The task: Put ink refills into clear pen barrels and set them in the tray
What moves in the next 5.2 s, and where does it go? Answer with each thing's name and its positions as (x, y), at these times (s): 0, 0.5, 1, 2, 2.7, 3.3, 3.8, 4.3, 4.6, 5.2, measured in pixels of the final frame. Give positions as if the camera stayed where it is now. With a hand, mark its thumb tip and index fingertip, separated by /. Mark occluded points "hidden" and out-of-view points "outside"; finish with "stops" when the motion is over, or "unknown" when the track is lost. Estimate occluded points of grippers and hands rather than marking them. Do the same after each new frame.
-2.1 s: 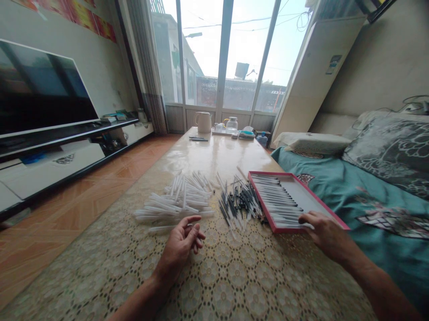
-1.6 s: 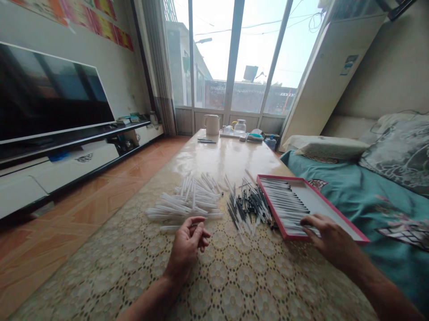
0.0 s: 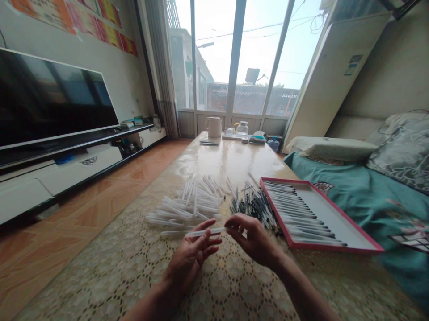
clear pen barrel: (205, 232) (195, 229) (186, 226) (179, 226) (180, 222) (193, 224) (196, 228) stops
thin black ink refill: hidden (240, 224) (228, 216) (221, 222) (214, 222) hidden hidden hidden hidden hidden
small black pen tip: hidden hidden hidden hidden hidden hidden (250, 216) (223, 229) stops
left hand: (213, 231)/(215, 224) (202, 224)/(202, 227) (192, 223)/(194, 224) (184, 223)/(186, 223) (186, 222)/(190, 219) (193, 227)/(194, 223) (201, 229)/(199, 225) (201, 229)/(199, 224) (203, 229)/(201, 225) (207, 229)/(204, 227)
right hand: (230, 227)/(227, 229) (244, 230)/(245, 230) (242, 226)/(240, 229) (239, 223)/(237, 227) (236, 222)/(232, 226) (257, 211)/(252, 210) (253, 217)/(248, 216) (224, 230)/(226, 229) (221, 230)/(224, 230) (222, 228)/(224, 238)

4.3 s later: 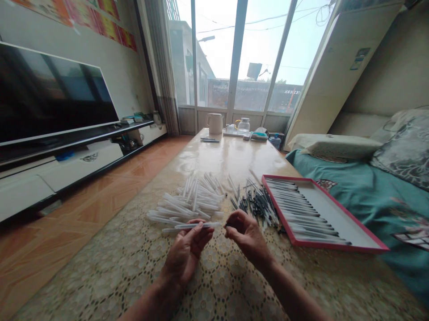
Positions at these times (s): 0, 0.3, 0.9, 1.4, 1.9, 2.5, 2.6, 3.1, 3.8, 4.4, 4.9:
clear pen barrel: (198, 226) (199, 226) (200, 227) (200, 226) (201, 227) (200, 226) (200, 227) (199, 226) (200, 229) (229, 205) (228, 205)
small black pen tip: (225, 226) (223, 227) (223, 228) (223, 228) (224, 228) (223, 227) (224, 228) (223, 227) (219, 233) hidden hidden
left hand: (203, 227)/(201, 222) (205, 227)/(202, 222) (209, 227)/(206, 225) (208, 226)/(205, 225) (208, 226)/(205, 225) (207, 225)/(205, 224) (208, 225)/(206, 224) (208, 226)/(205, 224) (217, 233)/(215, 231) (215, 240)/(218, 232) (195, 198)/(198, 196)
right hand: (226, 228)/(228, 227) (223, 228)/(226, 228) (224, 225)/(226, 236) (224, 226)/(226, 237) (226, 224)/(227, 239) (223, 228)/(224, 234) (225, 226)/(226, 239) (225, 225)/(226, 238) (220, 235)/(216, 234) (236, 219)/(233, 217) (236, 219)/(232, 220)

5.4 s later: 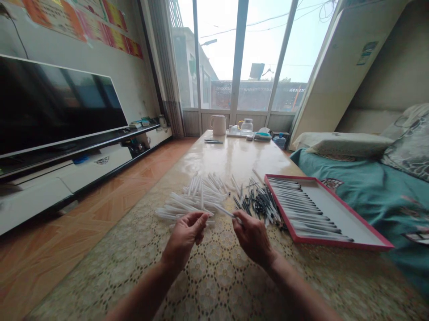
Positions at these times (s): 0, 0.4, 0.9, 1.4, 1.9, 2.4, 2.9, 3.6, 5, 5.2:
clear pen barrel: (224, 210) (229, 195) (229, 231) (226, 234) (226, 236) (230, 235) (298, 201) hidden hidden hidden
small clear pen end plug: (208, 215) (212, 224) (208, 223) (212, 227) hidden hidden hidden hidden hidden hidden
left hand: (210, 216)/(209, 217) (212, 223)/(211, 226) (208, 218)/(207, 223) (215, 222)/(212, 229) (217, 228)/(214, 235) (220, 228)/(220, 228) (219, 225)/(219, 221) (215, 224)/(213, 222) (214, 223)/(216, 225) (212, 221)/(214, 225)
right hand: (236, 222)/(232, 222) (235, 208)/(232, 208) (237, 236)/(236, 239) (235, 242)/(234, 243) (236, 242)/(238, 250) (237, 241)/(240, 250) (311, 207)/(306, 205) (282, 207)/(277, 206) (244, 221)/(244, 225) (249, 225)/(250, 225)

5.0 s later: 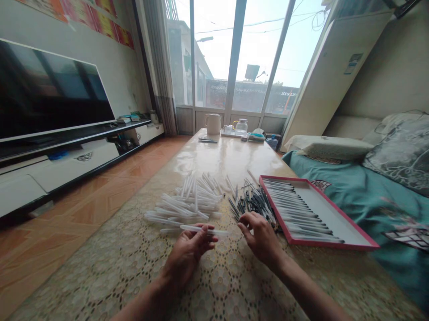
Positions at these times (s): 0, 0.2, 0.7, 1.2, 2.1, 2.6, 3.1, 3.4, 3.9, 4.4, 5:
clear pen barrel: (203, 230) (201, 231) (194, 225) (189, 224) (197, 224) (197, 227) (201, 228) (202, 228) stops
thin black ink refill: hidden (240, 220) (238, 220) (231, 234) hidden hidden hidden hidden hidden hidden hidden
small black pen tip: hidden hidden hidden hidden hidden (253, 221) (246, 226) (234, 230) (229, 231) stops
left hand: (209, 227)/(211, 229) (207, 225)/(209, 229) (199, 220)/(202, 224) (195, 219)/(198, 223) (199, 226)/(200, 223) (203, 226)/(204, 225) (208, 228)/(208, 225) (209, 228)/(210, 226) (210, 229)/(212, 228) stops
right hand: (240, 225)/(240, 228) (245, 228)/(246, 228) (248, 227)/(246, 230) (239, 237)/(237, 243) (255, 215)/(251, 215) (255, 220)/(253, 218) (246, 220)/(246, 223) (234, 233)/(234, 232) (230, 234)/(231, 233) stops

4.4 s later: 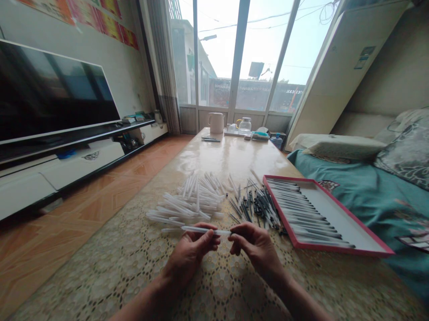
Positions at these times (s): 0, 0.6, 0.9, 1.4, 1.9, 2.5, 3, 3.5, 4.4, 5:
clear pen barrel: (206, 231) (206, 230) (207, 231) (206, 230) (207, 232) (207, 231) (208, 232) (212, 233) (229, 220) (230, 221)
left hand: (214, 233)/(215, 230) (214, 232)/(215, 229) (215, 233)/(216, 231) (215, 232)/(216, 230) (216, 234)/(217, 232) (215, 232)/(216, 231) (216, 233)/(217, 232) (221, 239)/(217, 230) unknown
right hand: (230, 236)/(231, 235) (232, 234)/(231, 236) (235, 232)/(232, 247) (232, 235)/(231, 239) (233, 235)/(234, 251) (233, 237)/(232, 242) (233, 238)/(235, 251) (229, 242)/(226, 243) (238, 232)/(236, 236) (245, 233)/(239, 230)

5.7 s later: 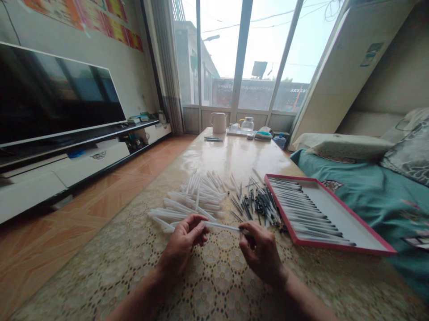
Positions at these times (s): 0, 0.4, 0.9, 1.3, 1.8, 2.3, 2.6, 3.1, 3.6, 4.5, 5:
clear pen barrel: (223, 226) (220, 229) (221, 234) (222, 237) (224, 236) (276, 195) (290, 191) hidden hidden hidden hidden
clear pen barrel: hidden hidden hidden hidden hidden hidden hidden hidden (218, 212) (208, 226) (199, 221)
left hand: (208, 224)/(207, 221) (208, 223)/(209, 223) (213, 227)/(212, 230) (213, 230)/(213, 233) (216, 228)/(216, 226) (214, 223)/(213, 217) (215, 224)/(214, 220) (215, 225)/(215, 221) (201, 218)/(199, 217) (211, 223)/(214, 225) (197, 216)/(202, 219)
right hand: (243, 237)/(238, 235) (234, 237)/(236, 240) (231, 240)/(234, 248) (229, 243)/(233, 257) (230, 240)/(234, 254) (290, 199)/(285, 198) (305, 197)/(300, 196) (303, 203)/(296, 202) (228, 215)/(226, 211) (237, 220)/(237, 225) (241, 220)/(239, 224)

